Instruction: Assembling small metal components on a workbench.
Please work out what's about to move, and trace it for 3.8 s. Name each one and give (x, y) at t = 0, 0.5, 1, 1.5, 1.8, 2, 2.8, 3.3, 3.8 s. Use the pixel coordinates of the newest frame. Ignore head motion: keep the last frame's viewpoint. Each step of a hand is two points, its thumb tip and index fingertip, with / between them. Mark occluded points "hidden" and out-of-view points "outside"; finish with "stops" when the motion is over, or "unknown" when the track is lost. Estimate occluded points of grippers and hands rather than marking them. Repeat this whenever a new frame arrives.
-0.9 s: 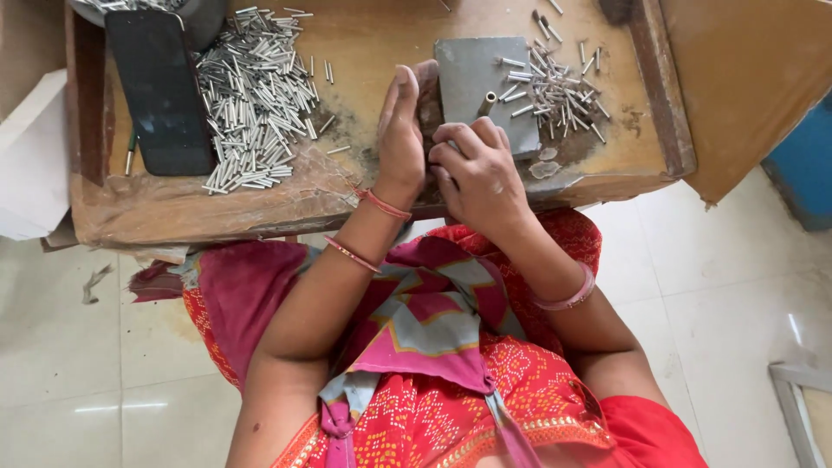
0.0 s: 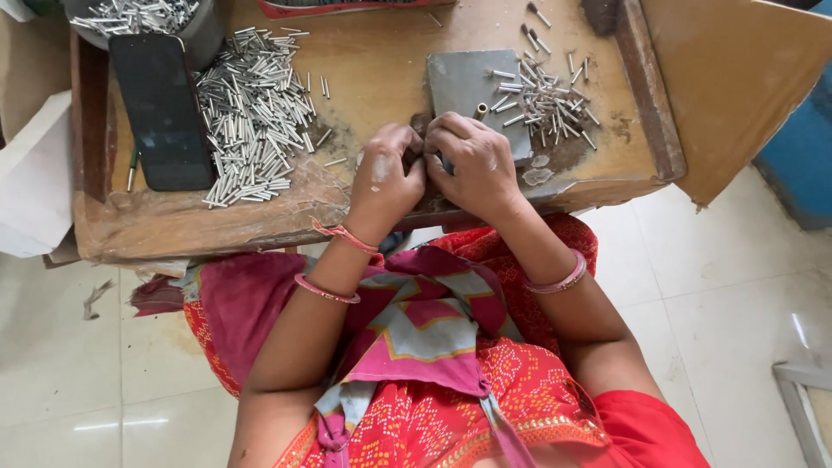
small silver metal tube: (335, 161) (335, 161) (335, 161) hidden hidden hidden hidden hidden (455, 234)
bunch of small dark brown components: (415, 155) (445, 204) (477, 211) (507, 218) (498, 214) (494, 214) hidden hidden hidden
left hand: (418, 159)/(417, 147) (448, 216)/(452, 190) (454, 217)/(451, 219) (342, 164)/(337, 158) (343, 168)/(347, 159) (376, 182)/(382, 170) (443, 236)/(448, 212) (451, 237)/(457, 227) (455, 238)/(447, 232)
right hand: (431, 157)/(431, 146) (463, 200)/(458, 202) (465, 226)/(470, 211) (476, 211)/(479, 208) (471, 207)/(478, 203) (470, 205)/(479, 200) (471, 223)/(463, 216) (478, 235)/(478, 227) (483, 238)/(482, 231)

